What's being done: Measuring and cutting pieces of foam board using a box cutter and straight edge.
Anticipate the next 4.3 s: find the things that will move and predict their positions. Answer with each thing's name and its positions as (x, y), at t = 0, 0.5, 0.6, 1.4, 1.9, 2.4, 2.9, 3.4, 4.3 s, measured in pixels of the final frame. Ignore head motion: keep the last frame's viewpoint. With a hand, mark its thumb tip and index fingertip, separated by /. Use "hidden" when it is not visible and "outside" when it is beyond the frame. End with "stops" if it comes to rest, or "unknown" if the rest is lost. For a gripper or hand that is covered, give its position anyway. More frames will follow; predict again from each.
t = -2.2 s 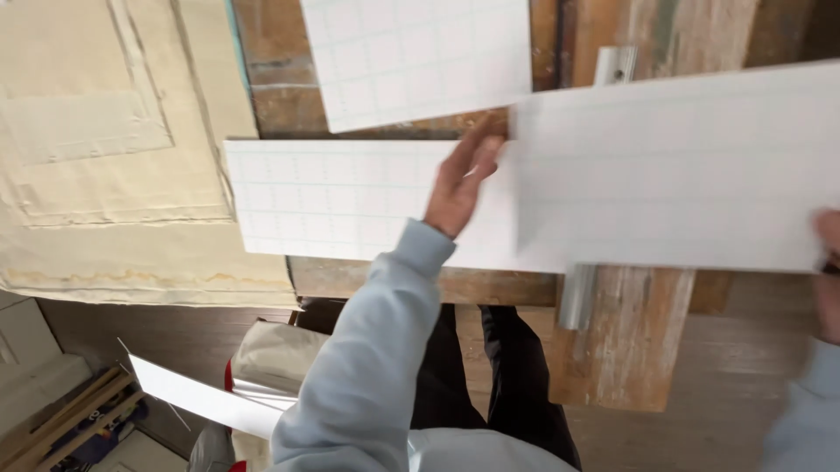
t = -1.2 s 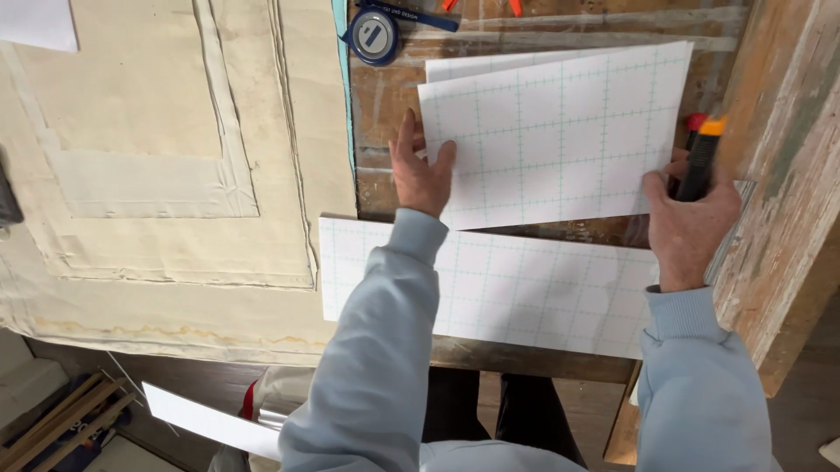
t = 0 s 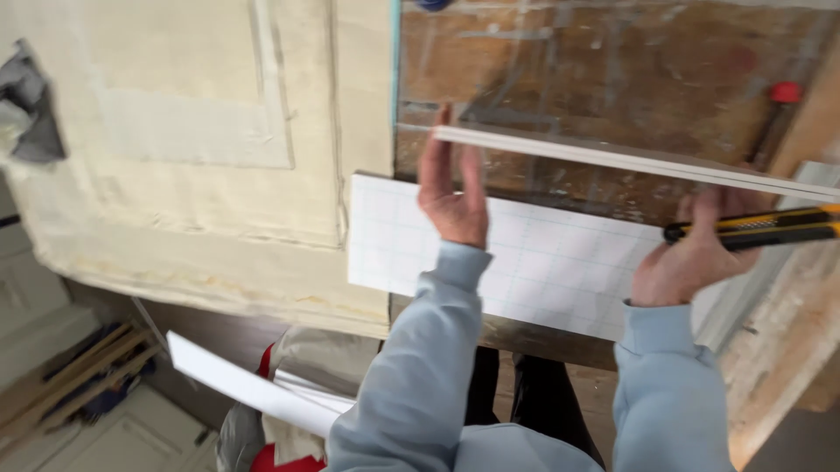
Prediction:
short gridded foam board: (630, 167) (604, 144) (616, 106) (589, 107) (679, 64) outside outside stops
short gridded foam board: (630, 160) (588, 136) (511, 155) (587, 106) (606, 88) (606, 88) (606, 88) (606, 88) (587, 65)
black and yellow box cutter: (768, 228) (772, 206) (809, 179) (729, 122) outside outside outside outside outside
aluminium straight edge: (748, 275) (748, 275) (748, 275) (748, 275) (748, 275) (748, 275) (748, 275) (748, 275) outside
left hand: (470, 150)/(441, 118) (459, 147)/(430, 124) (468, 120)/(441, 91) (504, 109)/(462, 75) (537, 26)/outside (504, 102)/(500, 102) (607, 209)/(606, 198) (709, 247)/(720, 217) (535, 109)/(495, 46)
right hand: (706, 186)/(740, 185) (730, 170)/(755, 159) (765, 155)/(795, 143) (711, 137)/(726, 128) outside outside outside unknown

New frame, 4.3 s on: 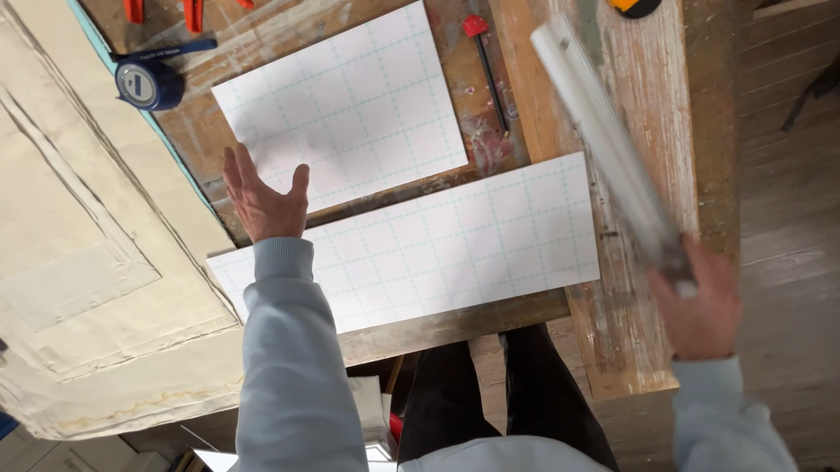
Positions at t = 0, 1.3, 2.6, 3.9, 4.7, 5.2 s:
short gridded foam board: (344, 115) (490, 241) (533, 236) (529, 213) (581, 210) (576, 214)
aluminium straight edge: (613, 155) (657, 108) stops
left hand: (307, 170)/(241, 140) (437, 295)/(392, 263) (459, 319)/(427, 270) (528, 238)/(521, 188) (615, 172)/(634, 108) (618, 168)/(632, 107)
right hand: (646, 272)/(678, 243) (571, 262)/(600, 226) (595, 273)/(613, 242) (600, 237)/(625, 204) (648, 252)/(665, 240) (646, 250)/(665, 238)

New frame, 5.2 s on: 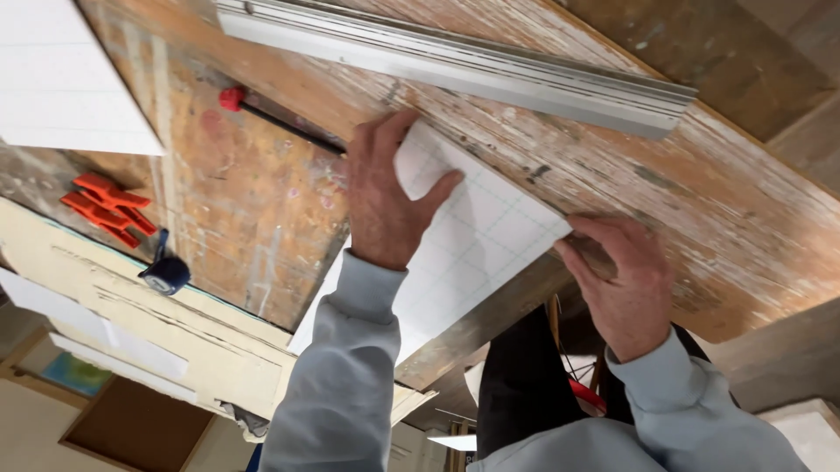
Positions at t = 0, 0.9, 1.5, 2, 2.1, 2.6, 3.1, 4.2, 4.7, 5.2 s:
short gridded foam board: (453, 236) (447, 238) (450, 237) (450, 247) (447, 238) (413, 248) (409, 272) (329, 352) (341, 351) (331, 351)
long gridded foam board: (407, 302) (407, 302) (407, 302) (407, 302) (407, 302) (265, 338) (266, 367) (205, 464) (228, 447) (215, 446)
left hand: (454, 173)/(406, 111) (435, 188)/(431, 130) (435, 186)/(429, 127) (436, 189)/(423, 132) (434, 190)/(415, 126) (389, 233)/(341, 192) (371, 257)/(349, 229) (300, 398)/(287, 395) (317, 387)/(300, 385) (307, 387)/(291, 383)
right hand: (559, 244)/(573, 221) (553, 242)/(571, 225) (555, 240)/(582, 220) (554, 245)/(573, 229) (550, 244)/(570, 227) (476, 245)/(491, 205) (466, 278)/(473, 241) (377, 306)/(368, 272) (393, 324)/(395, 287) (394, 327)/(392, 285)

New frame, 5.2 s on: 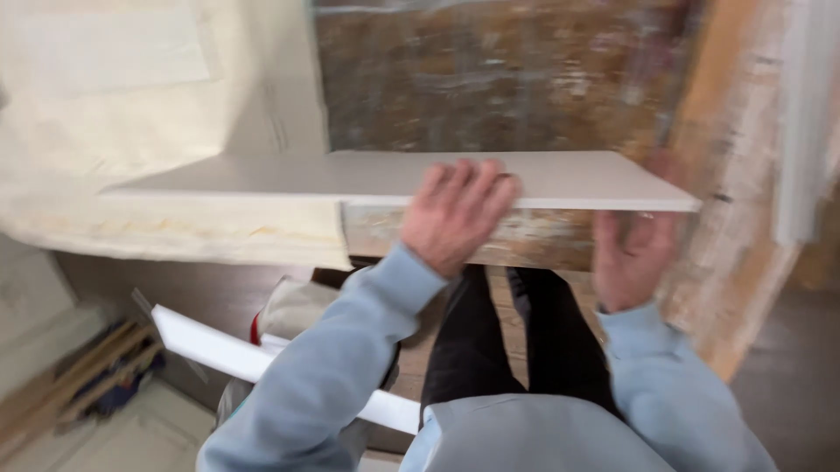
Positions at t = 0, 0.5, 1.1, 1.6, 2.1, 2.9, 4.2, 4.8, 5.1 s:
short gridded foam board: (538, 181) (542, 172) (563, 168) (580, 165) (592, 164) (496, 184) (346, 74) (380, 53) (378, 5)
long gridded foam board: (381, 177) (405, 171) (431, 169) (458, 165) (465, 164) (337, 196) outside outside outside
left hand: (493, 196)/(501, 178) (482, 197)/(501, 175) (491, 202)/(518, 165) (491, 204)/(526, 166) (492, 197)/(524, 167) (472, 200)/(469, 181) (347, 143)/(308, 115) (339, 131)/(300, 100) (355, 122)/(321, 94)
right hand: (605, 205)/(670, 165) (639, 203)/(714, 154) (670, 180)/(719, 137) (664, 172)/(698, 139) (673, 192)/(733, 132) (521, 196)/(520, 187) (432, 131)/(440, 89) (430, 123)/(440, 77) (434, 108)/(438, 73)

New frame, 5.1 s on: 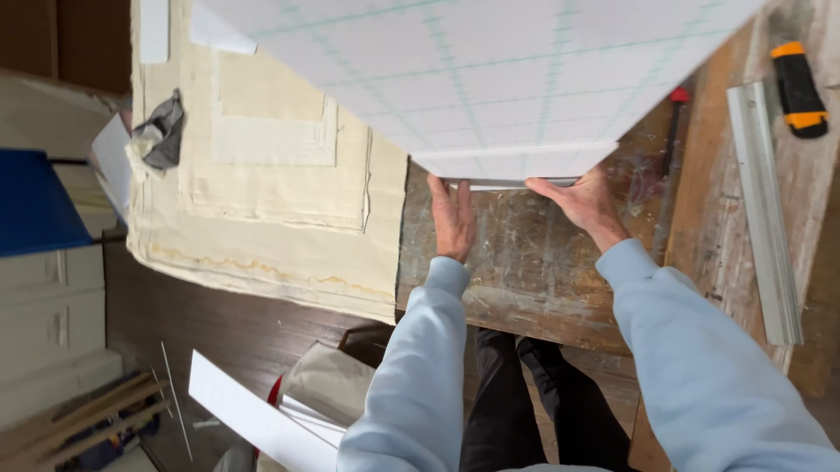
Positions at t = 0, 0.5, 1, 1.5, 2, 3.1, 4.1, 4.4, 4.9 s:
short gridded foam board: (505, 111) (453, 149) (446, 152) (455, 136) (466, 143) (550, 241) (538, 231) (515, 229) (498, 241)
long gridded foam board: (492, 52) (285, 62) (274, 76) (304, 49) (315, 60) (551, 111) (459, 208) (466, 145) (461, 142)
left hand: (464, 182)/(445, 159) (473, 185)/(452, 161) (466, 181)/(446, 161) (471, 186)/(453, 163) (478, 191)/(451, 162) (519, 184)/(494, 179) (426, 133)/(426, 136) (403, 135)/(411, 139) (399, 141)/(403, 139)
right hand: (528, 181)/(535, 160) (542, 180)/(556, 159) (536, 181)/(555, 169) (534, 181)/(541, 150) (534, 183)/(544, 146) (575, 245)/(563, 204) (546, 223)/(532, 192) (516, 223)/(511, 183) (507, 235)/(513, 185)

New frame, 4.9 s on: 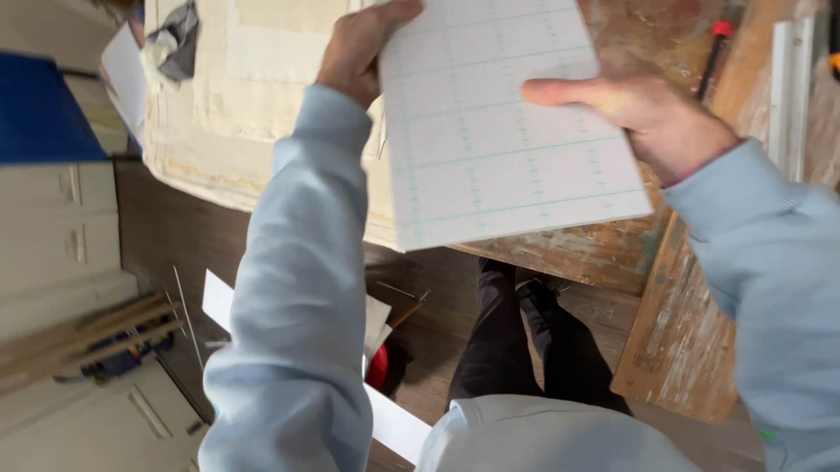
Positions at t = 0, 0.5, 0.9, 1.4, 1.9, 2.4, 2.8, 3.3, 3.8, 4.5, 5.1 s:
short gridded foam board: (505, 131) (449, 124) (514, 166) (589, 234) (578, 213) (558, 203) (565, 185) stops
long gridded foam board: (472, 20) outside (371, 54) (474, 211) (459, 192) (460, 181) (460, 171) stops
black pencil with red topper: (711, 59) (711, 59) (711, 59) hidden hidden hidden (773, 67) (681, 63) (500, 82) (503, 87) (502, 91)
left hand: (407, 3)/(409, 9) (357, 81)/(357, 46) (401, 158)/(393, 135) (503, 254)/(498, 254) (524, 269)/(496, 247) (553, 258)/(539, 217) (554, 260)/(540, 219) (566, 248)/(551, 206) (562, 244)/(549, 204) (562, 242)/(547, 203) unknown
right hand: (529, 99)/(532, 56) (498, 193)/(530, 116) (536, 189)/(556, 140) (597, 228)/(597, 175) (587, 211)/(588, 171) (583, 199)/(586, 151) (731, 113)/(752, 118) (641, 73)/(640, 75) (484, 101)/(490, 99) (491, 101)/(496, 103) (495, 105)/(497, 105)

